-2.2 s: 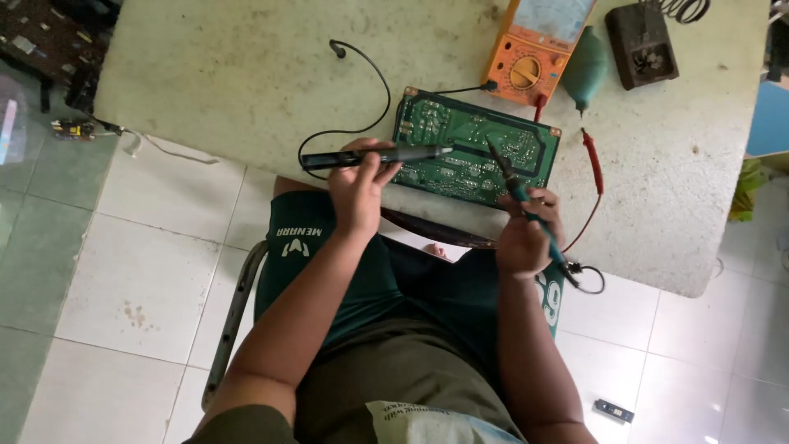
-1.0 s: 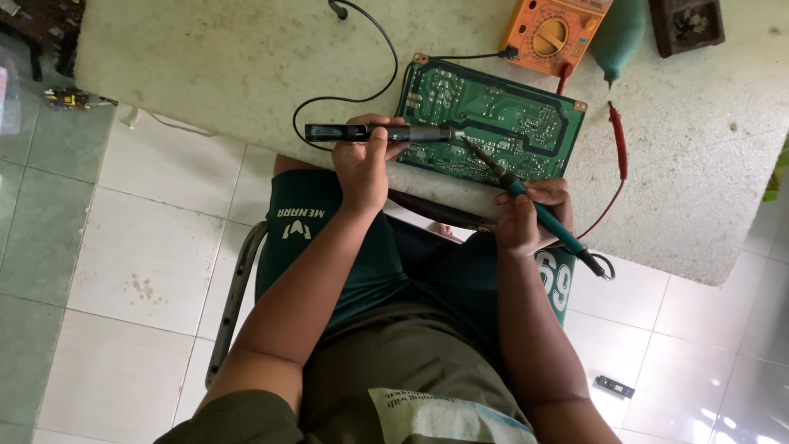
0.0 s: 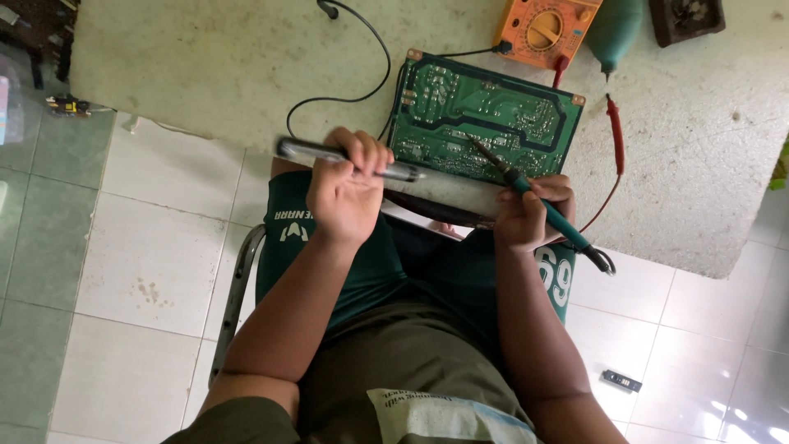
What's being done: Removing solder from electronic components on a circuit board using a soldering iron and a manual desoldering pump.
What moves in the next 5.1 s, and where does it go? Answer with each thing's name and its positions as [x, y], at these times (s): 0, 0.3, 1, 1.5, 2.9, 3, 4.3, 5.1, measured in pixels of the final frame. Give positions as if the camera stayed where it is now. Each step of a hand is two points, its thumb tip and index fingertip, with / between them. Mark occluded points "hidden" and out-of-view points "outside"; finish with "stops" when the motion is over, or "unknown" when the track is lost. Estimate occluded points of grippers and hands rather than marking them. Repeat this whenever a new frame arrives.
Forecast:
black and silver desoldering pump: [349, 160] [384, 171] [388, 158] [363, 155] [423, 97] [422, 104] [426, 112] [392, 158]
teal-handled soldering iron: [536, 202] [534, 202] [533, 201] [542, 207] [579, 185] [578, 185] stops
left hand: [350, 163]/[351, 165] [349, 183]/[406, 193] [399, 154]/[410, 163] [383, 172]/[386, 156] [429, 96]/[430, 83] [428, 101]/[427, 88] [434, 110]/[431, 100] [415, 173]/[412, 168]
right hand: [530, 193]/[534, 199] [528, 192]/[532, 198] [528, 192]/[532, 197] [542, 205]/[543, 206] [578, 182]/[579, 180] [576, 181]/[577, 179] [567, 175]/[569, 174] [567, 175]/[570, 173]

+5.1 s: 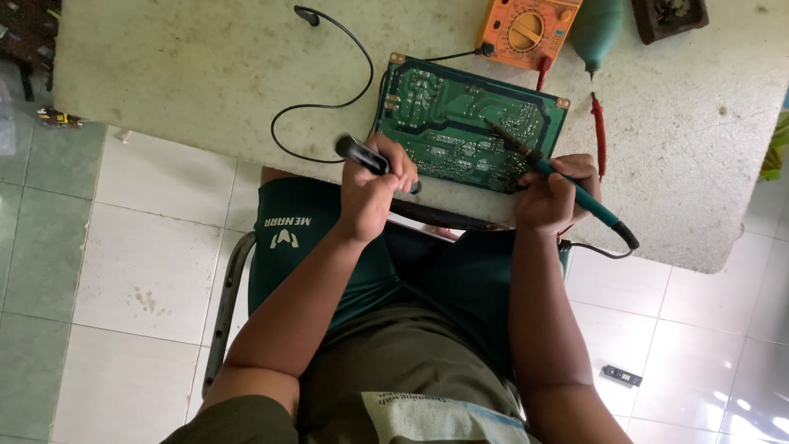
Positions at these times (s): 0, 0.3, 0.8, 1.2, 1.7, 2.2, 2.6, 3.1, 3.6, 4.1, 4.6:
black and silver desoldering pump: [376, 164] [395, 185] [388, 172] [382, 172] [423, 101] [432, 122] stops
left hand: [400, 179]/[397, 174] [361, 198]/[412, 206] [401, 176]/[410, 199] [402, 187]/[406, 175] [426, 102]/[426, 90] [445, 123]/[437, 112] [430, 118]/[426, 108] [433, 119]/[425, 111] [434, 121]/[426, 111] stops
right hand: [555, 176]/[558, 174] [555, 176]/[558, 177] [558, 182]/[560, 180] [568, 184]/[571, 181] [572, 190]/[587, 174] [567, 187]/[568, 186] [576, 192]/[576, 188] [570, 187]/[572, 187] stops

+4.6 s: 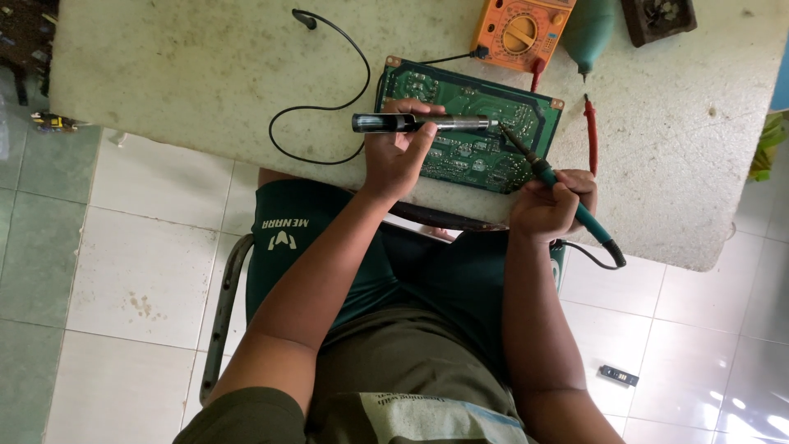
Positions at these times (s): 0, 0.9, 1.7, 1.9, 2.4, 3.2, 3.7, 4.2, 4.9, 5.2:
black and silver desoldering pump: [424, 123] [424, 122] [425, 122] [424, 122] [424, 123] [406, 125] [338, 167] [358, 176] [329, 173] [315, 165]
left hand: [433, 125]/[424, 112] [432, 124]/[424, 112] [431, 123]/[424, 111] [432, 123]/[423, 112] [433, 125]/[425, 114] [410, 125]/[406, 117] [334, 171]/[358, 174] [345, 181]/[381, 195] [358, 179]/[350, 179] [333, 166]/[335, 165]

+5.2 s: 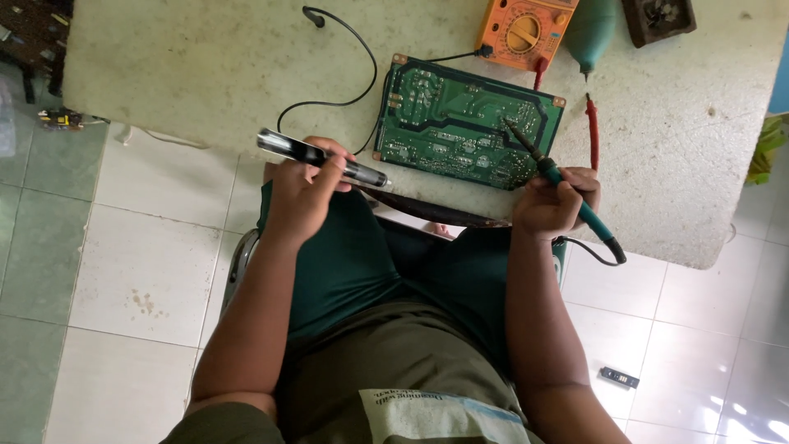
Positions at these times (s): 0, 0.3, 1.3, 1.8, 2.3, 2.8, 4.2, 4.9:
black and silver desoldering pump: [324, 159] [382, 140] [458, 100] [464, 103] [461, 110] stops
teal-handled soldering iron: [563, 187] [567, 189] [581, 204] stops
left hand: [341, 161]/[343, 159] [386, 130]/[390, 129] [462, 92]/[466, 91] [471, 96]/[474, 90] [472, 106]/[472, 98] [471, 109]/[473, 99] [480, 112]/[479, 102] [477, 110]/[479, 102]
right hand: [566, 185]/[569, 183] [567, 187]/[570, 182] [591, 215]/[599, 203] [595, 208]/[601, 208] stops

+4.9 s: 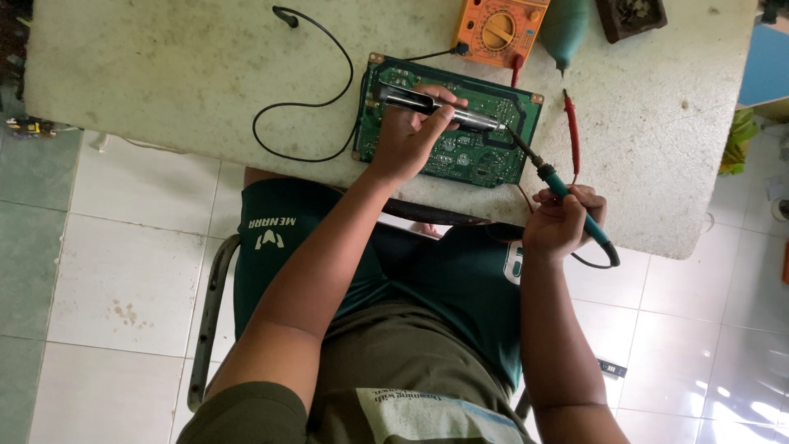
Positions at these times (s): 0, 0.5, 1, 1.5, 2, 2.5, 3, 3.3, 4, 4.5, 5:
black and silver desoldering pump: [440, 110] [440, 124] [334, 162] [313, 171] [300, 161] [268, 163] [278, 140] [262, 129] [290, 109] stops
teal-handled soldering iron: [562, 194] [562, 196] [562, 196] [562, 195] [563, 197] [559, 199] [480, 194] [478, 148] [464, 157] stops
left hand: [451, 108]/[454, 100] [449, 124]/[458, 112] [279, 181]/[357, 182] [309, 173]/[325, 193] [331, 167]/[327, 167] [273, 155]/[277, 150] [263, 130]/[276, 130] [246, 121]/[258, 120] [277, 96]/[285, 97] [270, 101]/[282, 99] [271, 102]/[282, 101]
right hand: [569, 198]/[575, 201] [566, 197]/[572, 200] [569, 200]/[575, 203] [569, 200]/[574, 203] [571, 203]/[574, 203] [569, 208]/[573, 205] [478, 201]/[483, 196] [480, 153]/[485, 152] [467, 160]/[469, 159] stops

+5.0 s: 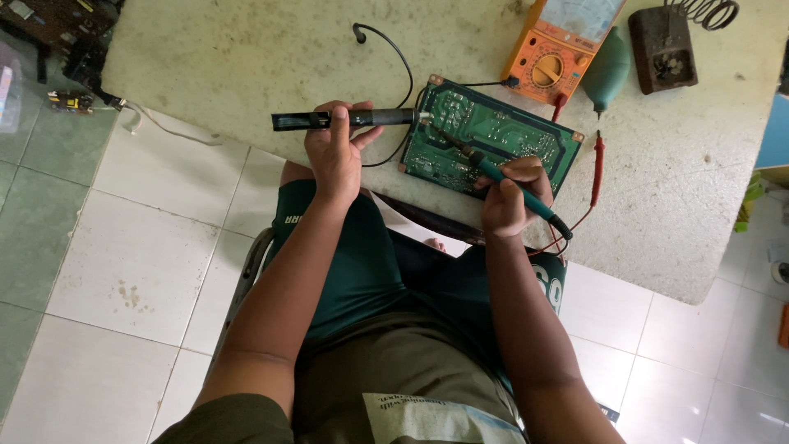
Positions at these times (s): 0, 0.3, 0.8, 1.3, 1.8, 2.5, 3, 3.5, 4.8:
black and silver desoldering pump: [350, 118] [352, 119] [352, 123] [352, 122] [354, 122] [354, 122] [353, 122] [353, 122] [320, 134]
left hand: [338, 107]/[346, 107] [343, 109]/[348, 110] [348, 110]/[352, 112] [348, 109]/[354, 112] [351, 109]/[355, 111] [349, 110]/[355, 111] [349, 109]/[355, 111] [348, 108]/[355, 111] [324, 119]/[328, 123]

